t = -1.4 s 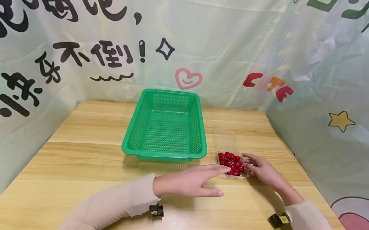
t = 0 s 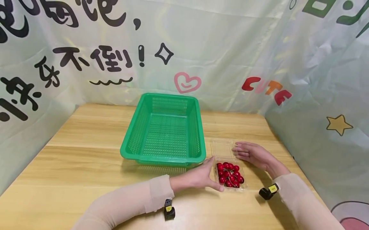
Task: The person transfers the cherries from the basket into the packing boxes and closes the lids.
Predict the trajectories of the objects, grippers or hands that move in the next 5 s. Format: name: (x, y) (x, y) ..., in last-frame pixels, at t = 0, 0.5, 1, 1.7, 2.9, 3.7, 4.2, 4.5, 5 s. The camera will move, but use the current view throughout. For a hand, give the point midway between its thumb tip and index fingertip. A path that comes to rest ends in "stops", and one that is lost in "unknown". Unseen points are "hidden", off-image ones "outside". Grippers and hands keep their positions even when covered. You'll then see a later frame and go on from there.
left hand: (223, 173) (224, 175) (224, 173) (221, 170) (224, 181) (224, 184) (222, 183) (223, 180) (232, 178)
right hand: (242, 144) (242, 140) (246, 142) (246, 165) (237, 175) stops

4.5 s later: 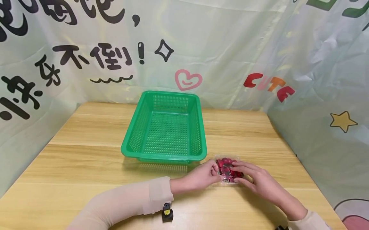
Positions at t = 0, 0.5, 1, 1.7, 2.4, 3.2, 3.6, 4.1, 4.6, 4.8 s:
left hand: (224, 178) (233, 175) (233, 177) unknown
right hand: (237, 175) (238, 174) (241, 172) (250, 181) (250, 181) (249, 181) (249, 177) (251, 164) (248, 154) (247, 150)

